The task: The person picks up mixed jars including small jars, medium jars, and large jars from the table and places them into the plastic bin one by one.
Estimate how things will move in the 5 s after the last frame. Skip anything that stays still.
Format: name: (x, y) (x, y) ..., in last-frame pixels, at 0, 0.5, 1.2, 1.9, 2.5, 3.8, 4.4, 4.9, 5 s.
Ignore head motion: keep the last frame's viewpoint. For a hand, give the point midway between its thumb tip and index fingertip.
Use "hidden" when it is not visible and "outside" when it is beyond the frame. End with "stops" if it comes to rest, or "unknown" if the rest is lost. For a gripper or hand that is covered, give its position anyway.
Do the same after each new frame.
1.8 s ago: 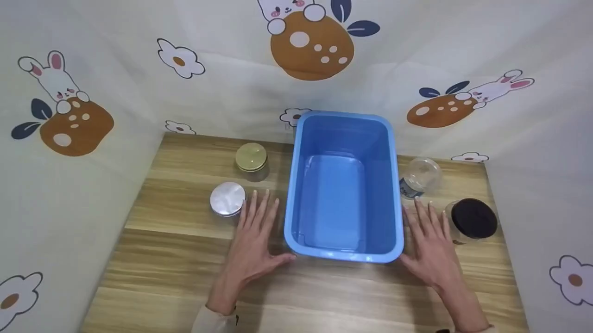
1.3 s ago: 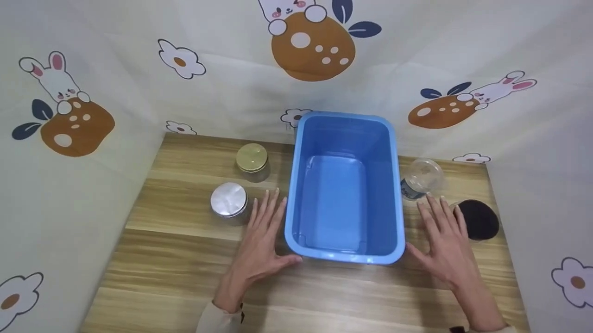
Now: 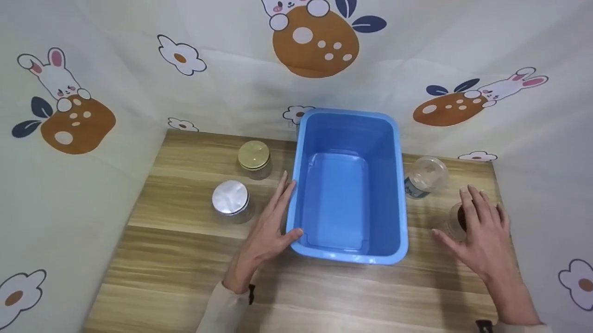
right hand: (444, 213) (456, 212) (465, 215) (474, 220) (481, 223) (462, 227) (463, 224) (472, 220) (471, 219)

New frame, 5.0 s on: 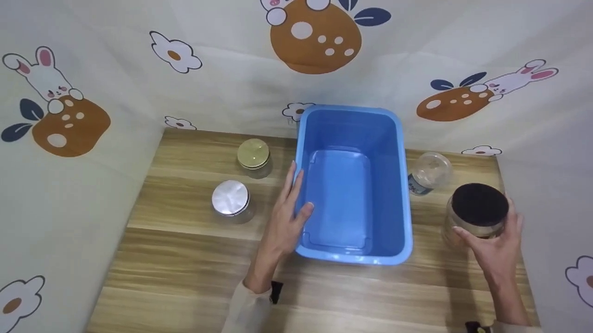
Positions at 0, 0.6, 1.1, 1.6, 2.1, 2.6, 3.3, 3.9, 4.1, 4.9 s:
large clear jar with black lid: (473, 214) (471, 206) (469, 203) (467, 197) (463, 185) (458, 177) (446, 168) (431, 157) (428, 156) (400, 142)
right hand: (476, 216) (474, 206) (470, 197) (469, 193) (465, 182) (456, 176) (440, 167) (424, 158) (421, 157) (388, 145)

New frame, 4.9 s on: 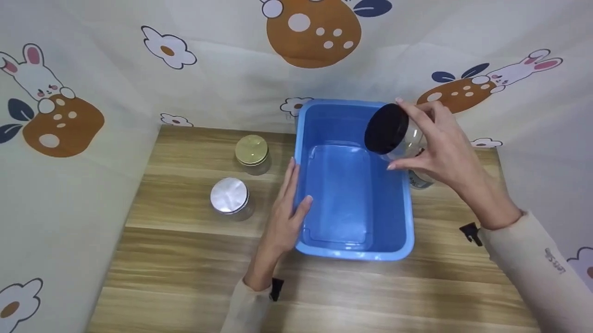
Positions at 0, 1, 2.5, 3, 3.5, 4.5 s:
large clear jar with black lid: (401, 137) (371, 131) (339, 126) (336, 133) (333, 142) (336, 150)
right hand: (389, 140) (351, 137) (312, 124) (308, 133) (307, 141) (313, 150)

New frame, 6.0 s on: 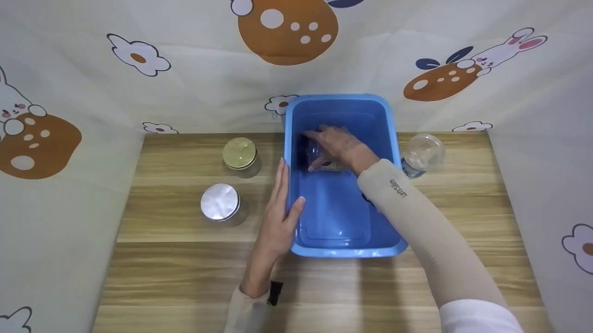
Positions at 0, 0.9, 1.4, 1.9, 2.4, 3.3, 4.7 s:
right hand: (301, 154) (303, 151) (307, 149) (305, 152) (302, 147) (305, 136) (338, 143)

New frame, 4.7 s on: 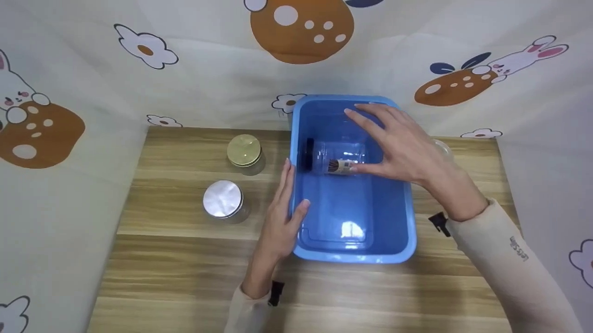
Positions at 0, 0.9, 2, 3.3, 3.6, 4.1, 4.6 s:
right hand: (346, 146) (364, 148) (399, 149) (429, 154) (430, 155) stops

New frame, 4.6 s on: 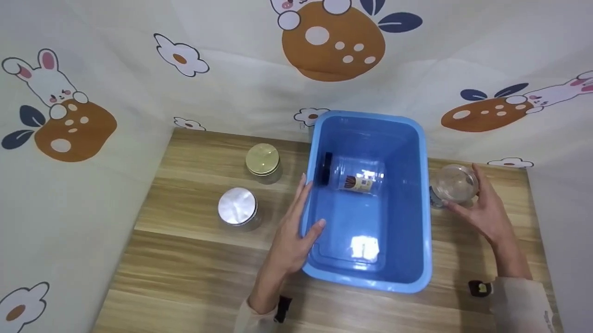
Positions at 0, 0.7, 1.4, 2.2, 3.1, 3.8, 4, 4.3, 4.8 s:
clear jar with transparent lid: (451, 186) (451, 185) (451, 184) (458, 188) (463, 189) (473, 189) (473, 189) (473, 187) (477, 182)
right hand: (454, 185) (451, 184) (449, 184) (454, 189) (460, 192) (469, 190) (471, 190) (469, 189) (470, 184)

